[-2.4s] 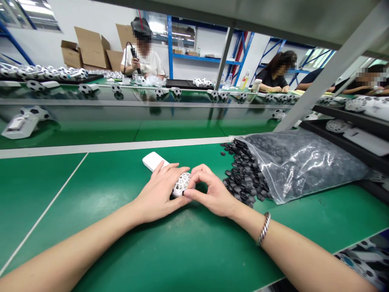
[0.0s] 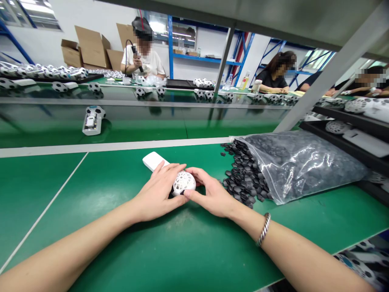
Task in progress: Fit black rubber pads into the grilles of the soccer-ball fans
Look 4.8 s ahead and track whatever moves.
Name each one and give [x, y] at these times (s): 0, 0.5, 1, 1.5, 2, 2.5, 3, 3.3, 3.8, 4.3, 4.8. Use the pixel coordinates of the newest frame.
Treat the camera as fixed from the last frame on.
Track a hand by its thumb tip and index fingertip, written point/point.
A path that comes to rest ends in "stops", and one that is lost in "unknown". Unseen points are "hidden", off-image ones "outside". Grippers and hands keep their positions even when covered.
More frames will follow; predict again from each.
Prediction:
white soccer-ball handheld fan: [174, 177] [174, 177] [173, 177] [173, 177] [173, 177] [173, 177] [174, 178] [174, 178] [176, 176] [180, 171] [182, 175]
black pentagon rubber pad: [183, 192] [183, 192] [182, 192] [183, 192] [184, 192] [184, 193] [183, 193] [183, 194] [181, 197] [170, 187] [171, 192]
black pentagon rubber pad: hidden hidden hidden hidden hidden hidden hidden [210, 164] [202, 167] [193, 178] [185, 195]
left hand: [188, 196]/[189, 167] [188, 196]/[189, 171] [188, 196]/[189, 171] [188, 197]/[190, 172] [188, 197]/[188, 171] [190, 200]/[188, 171] [187, 202]/[188, 172] [186, 202]/[190, 171] [194, 201]/[191, 174] [184, 191]/[188, 171] [183, 197]/[193, 177]
right hand: [186, 194]/[184, 172] [186, 194]/[184, 173] [185, 193]/[184, 173] [186, 193]/[184, 173] [190, 183]/[188, 168] [218, 162]/[218, 157] [220, 162]/[215, 161] [213, 165]/[207, 163] [206, 168]/[200, 165] [197, 178]/[195, 178] [189, 195]/[189, 193]

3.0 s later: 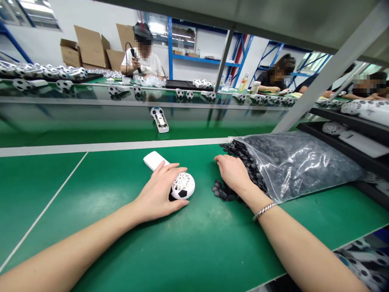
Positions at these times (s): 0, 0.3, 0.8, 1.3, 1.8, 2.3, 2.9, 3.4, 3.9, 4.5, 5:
white soccer-ball handheld fan: [173, 178] [174, 178] [176, 176] [179, 170] [182, 175] stops
black pentagon rubber pad: [182, 193] [182, 194] [181, 196] [169, 187] [171, 191] [171, 191] [171, 193] [172, 193] [170, 190] stops
black pentagon rubber pad: hidden [210, 164] [202, 167] [192, 177] [185, 194] [184, 193] stops
left hand: [187, 202]/[188, 172] [185, 201]/[190, 171] [193, 200]/[190, 174] [183, 190]/[188, 171] [183, 197]/[193, 176] stops
right hand: [219, 162]/[214, 161] [212, 165]/[206, 163] [205, 168]/[199, 165] [196, 178]/[195, 178] [188, 194]/[189, 192] [187, 194]/[191, 181] [185, 195]/[192, 180] [186, 196]/[193, 182] [188, 185]/[193, 178] [212, 144]/[216, 137] [215, 172]/[215, 161]

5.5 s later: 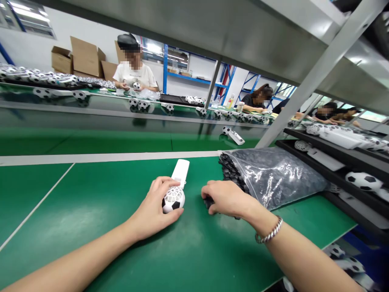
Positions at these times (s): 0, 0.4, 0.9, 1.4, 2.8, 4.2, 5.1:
black pentagon rubber pad: [163, 203] [163, 199] [159, 192] hidden hidden hidden hidden
black pentagon rubber pad: [176, 205] [175, 205] [167, 201] [166, 201] stops
black pentagon rubber pad: [207, 200] [205, 193] [194, 187] [188, 192] [177, 200] stops
right hand: [211, 211]/[205, 200] [207, 198]/[204, 196] [197, 189]/[192, 188] [192, 193]/[188, 192] [182, 199]/[179, 199] [180, 198]/[186, 195] [180, 197]/[185, 196]

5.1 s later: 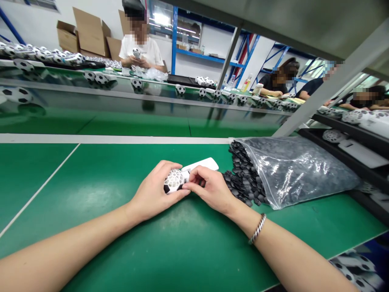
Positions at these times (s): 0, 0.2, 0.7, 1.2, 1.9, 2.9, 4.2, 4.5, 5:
black pentagon rubber pad: [167, 188] [166, 188] [163, 186] [163, 185] [163, 186] [163, 186] [161, 182] [162, 184] [164, 184]
left hand: [186, 190]/[182, 170] [185, 188]/[183, 170] [180, 186]/[181, 168] [179, 185]/[181, 169] [178, 186]/[182, 171] [177, 185]/[181, 170] [178, 179]/[176, 165] [177, 184]/[178, 165] [176, 189]/[183, 167]
right hand: [184, 185]/[191, 184] [185, 184]/[190, 184] [189, 180]/[191, 179] [189, 181]/[190, 180] [188, 181]/[190, 181] [188, 186]/[190, 186] [184, 195]/[182, 191] [185, 195]/[182, 191] [188, 189]/[182, 187]

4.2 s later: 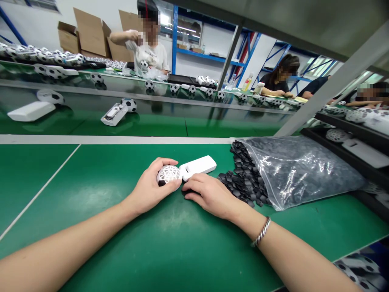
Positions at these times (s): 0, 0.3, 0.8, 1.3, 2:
black pentagon rubber pad: [162, 182] [163, 184] [165, 185] [166, 186] [167, 188]
left hand: [179, 180]/[177, 166] [178, 185]/[179, 165] [177, 190]/[184, 168] [177, 189]/[184, 169] [180, 191]/[186, 171]
right hand: [186, 196]/[183, 192] [186, 196]/[183, 192] [189, 190]/[183, 187] [189, 191]/[184, 189] [191, 187]/[186, 185]

